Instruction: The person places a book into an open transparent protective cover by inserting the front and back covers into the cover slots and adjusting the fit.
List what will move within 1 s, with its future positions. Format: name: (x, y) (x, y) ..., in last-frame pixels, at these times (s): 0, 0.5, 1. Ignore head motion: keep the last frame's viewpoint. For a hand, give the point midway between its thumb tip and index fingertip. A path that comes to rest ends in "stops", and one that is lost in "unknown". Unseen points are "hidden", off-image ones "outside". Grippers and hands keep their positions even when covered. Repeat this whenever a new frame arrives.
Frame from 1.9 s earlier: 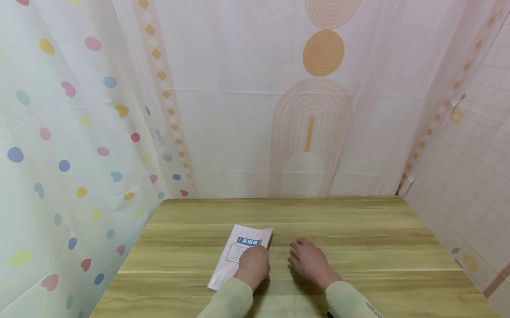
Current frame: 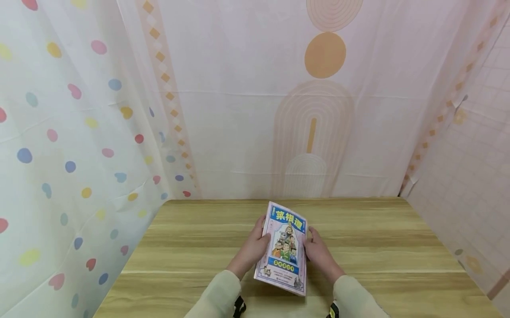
left hand: (255, 221) (247, 235) (251, 240)

